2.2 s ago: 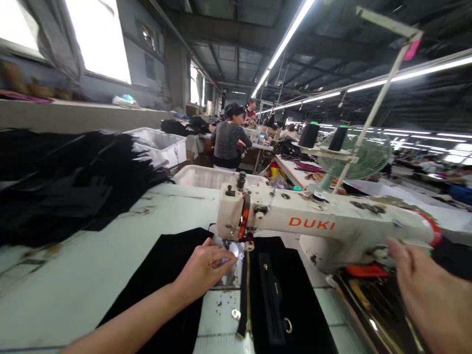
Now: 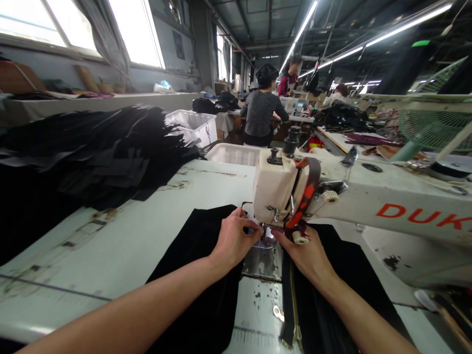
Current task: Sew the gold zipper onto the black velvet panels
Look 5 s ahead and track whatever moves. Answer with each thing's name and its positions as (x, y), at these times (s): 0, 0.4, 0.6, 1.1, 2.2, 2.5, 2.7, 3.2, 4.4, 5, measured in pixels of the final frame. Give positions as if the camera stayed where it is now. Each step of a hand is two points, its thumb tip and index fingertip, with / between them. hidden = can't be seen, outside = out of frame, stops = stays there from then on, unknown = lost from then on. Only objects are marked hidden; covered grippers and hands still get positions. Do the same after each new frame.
plain black velvet panel: (201, 271) (201, 271) (201, 271) (201, 271) (195, 274) (197, 278) (196, 281) (193, 311) (205, 289) (197, 289)
black velvet panel with gold zipper and leather tab: (332, 290) (332, 290) (332, 290) (332, 290) (333, 291) (332, 291) (332, 293) (322, 301) (309, 283) (314, 284)
left hand: (259, 232)/(264, 231) (259, 231)/(264, 233) (259, 231)/(264, 232) (259, 230)/(265, 234) (242, 240)/(244, 237) (233, 252)/(242, 242) (234, 249)/(245, 227) (229, 299)/(259, 268) (248, 326)/(255, 264) (261, 246)/(263, 247)
right hand: (275, 229)/(276, 235) (270, 232)/(267, 231) (270, 232)/(266, 230) (271, 231)/(265, 229) (313, 207)/(323, 224) (329, 241)/(321, 229) (296, 269)/(287, 243) (295, 306)/(277, 276) (278, 275)/(263, 251) (283, 282)/(268, 261)

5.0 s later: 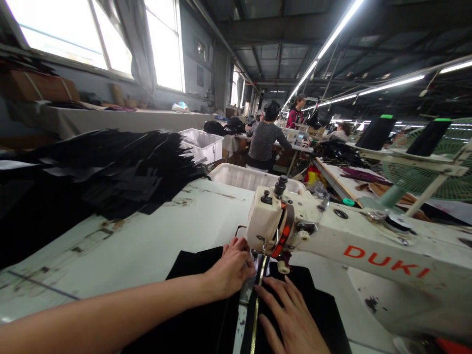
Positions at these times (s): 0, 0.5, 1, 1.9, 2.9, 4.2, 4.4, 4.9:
plain black velvet panel: (193, 307) (193, 307) (194, 312) (216, 298) (209, 315) (214, 287) stops
black velvet panel with gold zipper and leather tab: (295, 317) (294, 316) (293, 318) (295, 315) hidden (293, 303) (293, 303) (293, 298)
left hand: (251, 273)/(253, 274) (218, 222)/(222, 227) (221, 322)/(232, 284) (237, 315)/(262, 287) (242, 322)/(262, 288) (244, 330)/(263, 287) (244, 329)/(265, 283) (240, 317)/(259, 275)
right hand: (268, 311)/(256, 288) (265, 304)/(253, 282) (260, 311)/(252, 287) (259, 320)/(254, 301) unknown

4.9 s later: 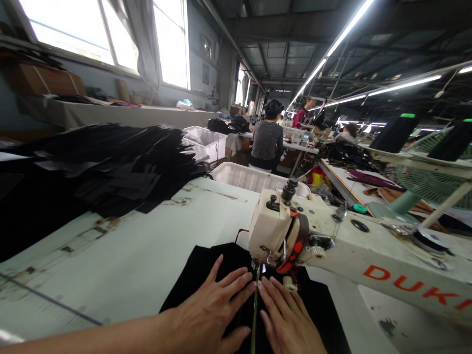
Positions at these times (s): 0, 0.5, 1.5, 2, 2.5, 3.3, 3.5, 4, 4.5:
plain black velvet panel: (210, 300) (212, 297) (220, 278) hidden hidden (193, 339) (193, 337) (195, 332) (193, 329)
black velvet panel with gold zipper and leather tab: (299, 315) (299, 313) (300, 308) (308, 331) outside outside outside outside outside
left hand: (239, 335)/(262, 287) (241, 325)/(263, 281) (242, 304)/(260, 279) unknown
right hand: (265, 310)/(258, 286) (269, 303)/(259, 281) (291, 272)/(275, 258) unknown

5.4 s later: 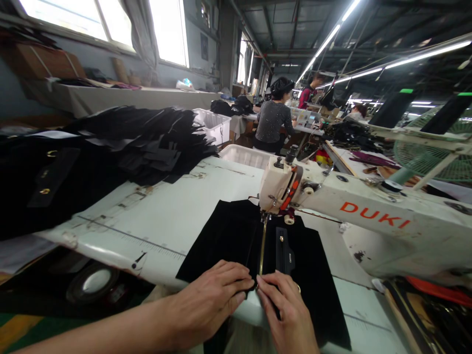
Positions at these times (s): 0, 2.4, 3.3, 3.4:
black velvet panel with gold zipper and leather tab: (296, 266) hidden hidden (295, 253)
left hand: (241, 297)/(257, 290) (238, 307)/(265, 289) unknown

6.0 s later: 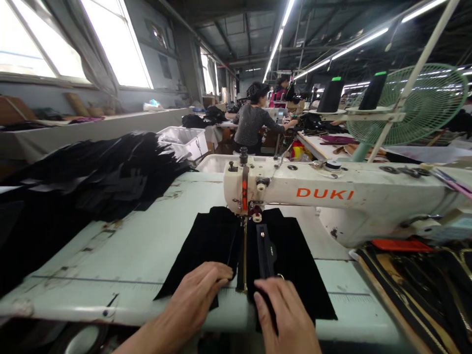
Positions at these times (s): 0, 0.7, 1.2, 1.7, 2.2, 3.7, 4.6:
plain black velvet panel: (205, 253) (206, 253) (208, 245) (210, 248) (207, 251) (203, 235) (210, 221)
black velvet panel with gold zipper and leather tab: hidden (285, 264) (285, 264) (281, 260) (273, 258) (265, 232) (269, 227)
left hand: (224, 281)/(232, 286) (218, 248)/(224, 246) (230, 281)/(230, 294) (232, 290)/(240, 303) (227, 297)/(241, 302) (220, 284)/(241, 260) (236, 262)/(243, 236)

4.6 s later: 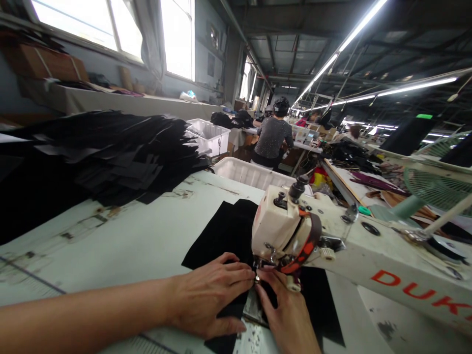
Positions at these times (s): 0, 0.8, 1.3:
left hand: (245, 338)/(261, 292) (242, 329)/(257, 290) (242, 317)/(260, 282)
right hand: (265, 284)/(259, 274) (271, 271)/(269, 261) (270, 286)/(258, 270)

